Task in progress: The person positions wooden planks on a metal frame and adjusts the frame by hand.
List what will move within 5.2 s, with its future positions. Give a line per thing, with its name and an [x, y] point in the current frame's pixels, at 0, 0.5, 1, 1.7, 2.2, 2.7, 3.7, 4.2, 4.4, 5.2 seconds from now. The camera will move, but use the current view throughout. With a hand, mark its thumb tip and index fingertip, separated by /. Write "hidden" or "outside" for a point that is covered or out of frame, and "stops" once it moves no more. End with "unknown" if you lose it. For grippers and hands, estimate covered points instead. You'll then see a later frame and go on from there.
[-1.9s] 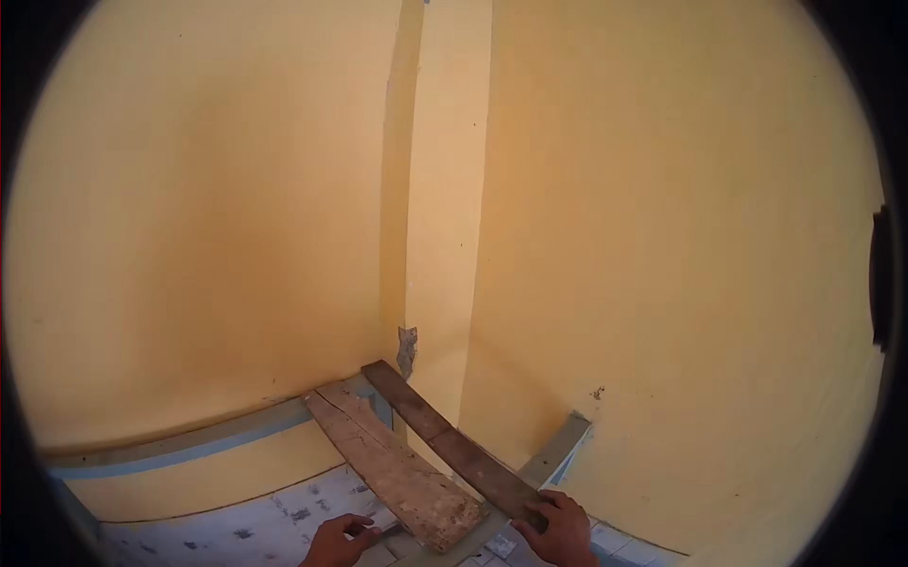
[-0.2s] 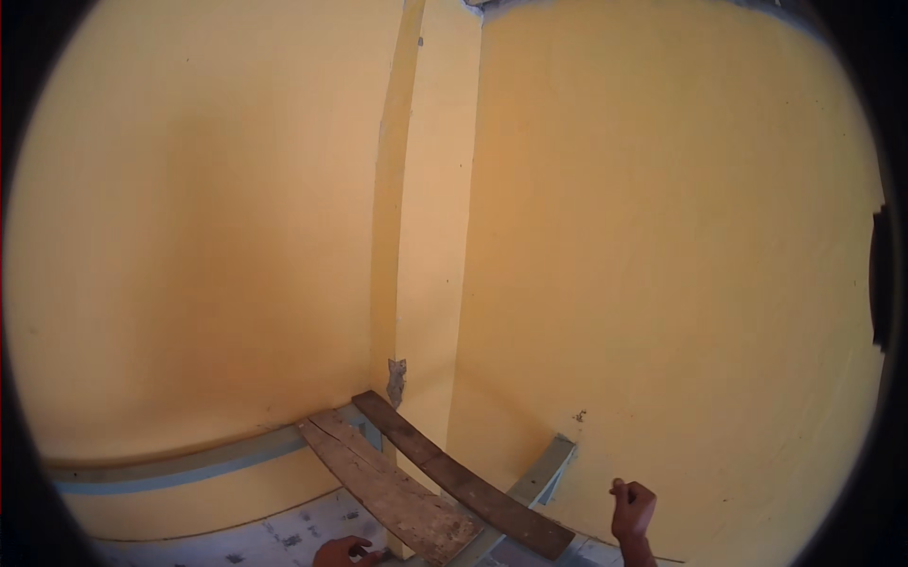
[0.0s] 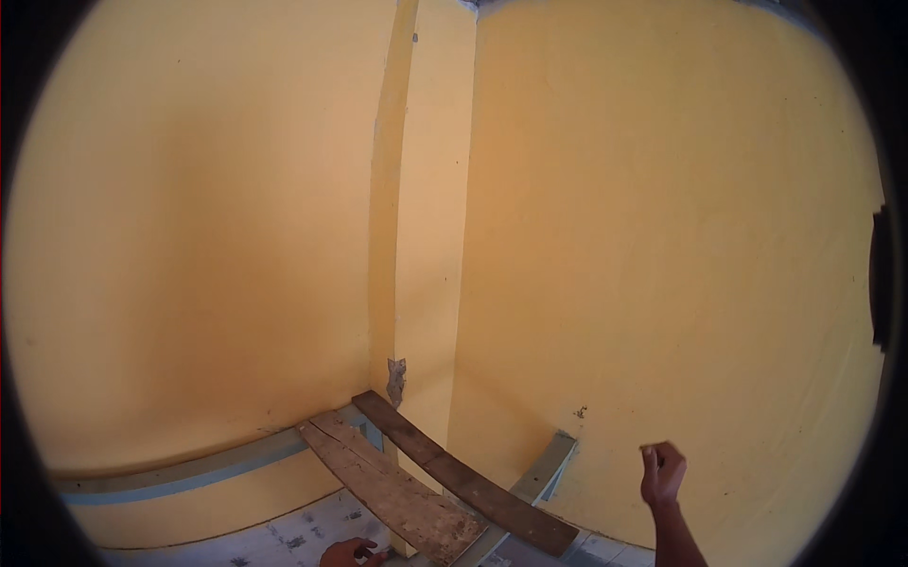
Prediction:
left hand: [380, 549]/[371, 541] [385, 550]/[374, 540] [380, 553]/[368, 546] [372, 562]/[359, 549] outside/[365, 565] outside/[363, 555] outside/[361, 560] stops
right hand: [644, 447]/[645, 453] [698, 360]/[712, 343] [727, 331]/[753, 301] stops

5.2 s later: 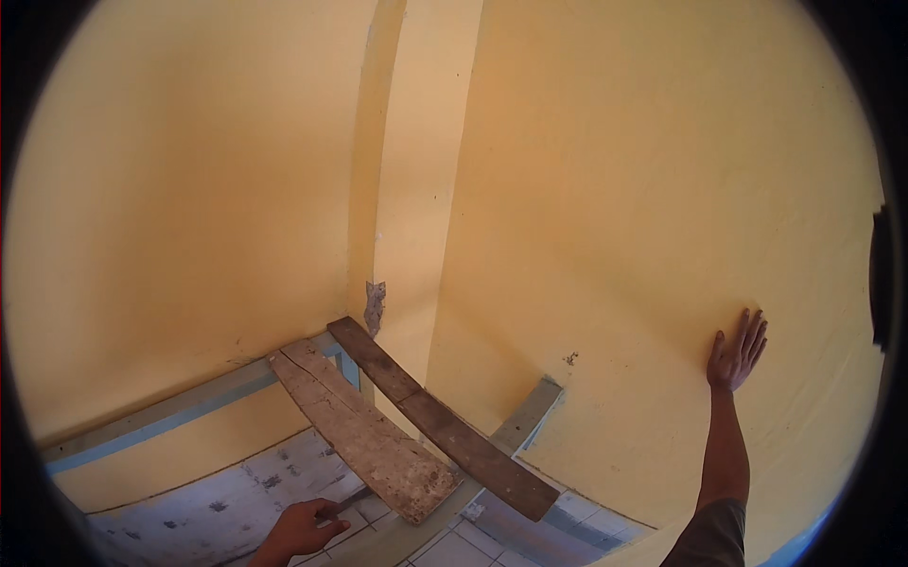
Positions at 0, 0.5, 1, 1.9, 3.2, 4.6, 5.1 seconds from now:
metal hand scraper: [346, 503] [349, 502] [352, 503] [358, 520] [353, 517] [357, 520] [350, 503]
left hand: [347, 526]/[334, 510] [349, 525]/[336, 509] [353, 525]/[342, 509] [367, 533]/[356, 514] [366, 531]/[355, 514] [370, 537]/[360, 517] [361, 530]/[346, 510]
right hand: [726, 327]/[751, 306] [727, 326]/[752, 304] [714, 339]/[741, 312] [726, 348]/[758, 326] [802, 320]/[826, 334] [793, 387]/[804, 402] [819, 274]/[838, 304]

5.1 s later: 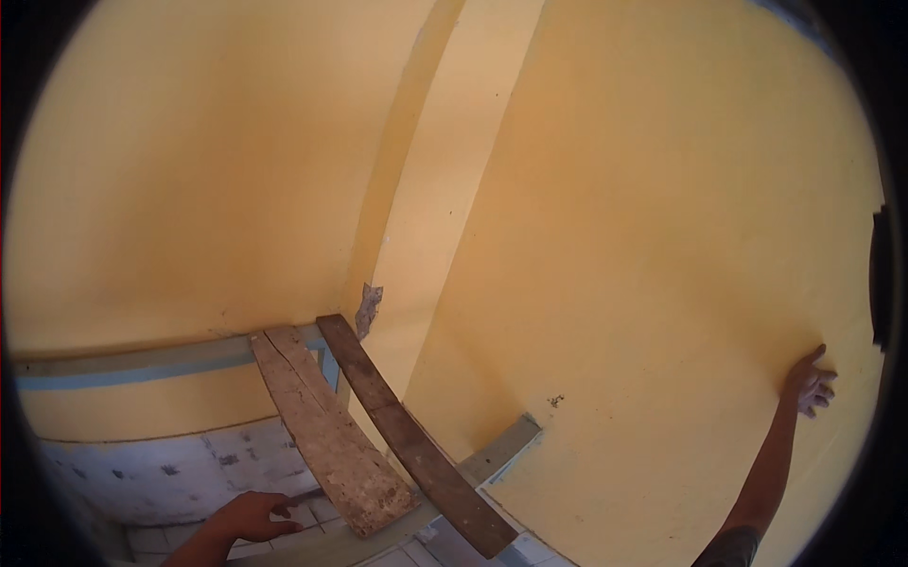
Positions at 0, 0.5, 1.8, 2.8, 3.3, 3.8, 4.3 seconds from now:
metal hand scraper: [298, 500] [297, 501] [295, 521] stops
right hand: [821, 347]/[836, 378] [809, 347]/[834, 358] unknown

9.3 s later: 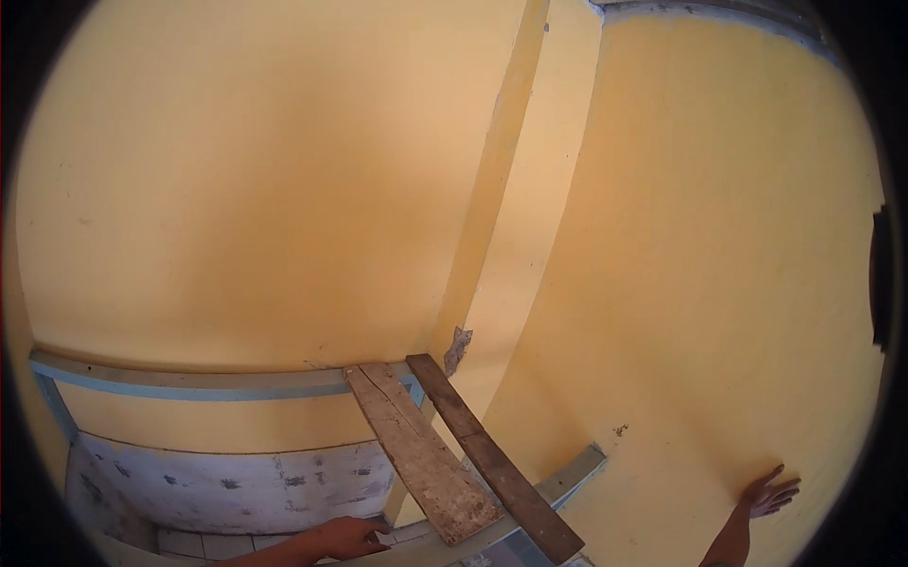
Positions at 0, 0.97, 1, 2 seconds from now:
right hand: [782, 466]/[802, 478] [809, 348]/[837, 355] stops

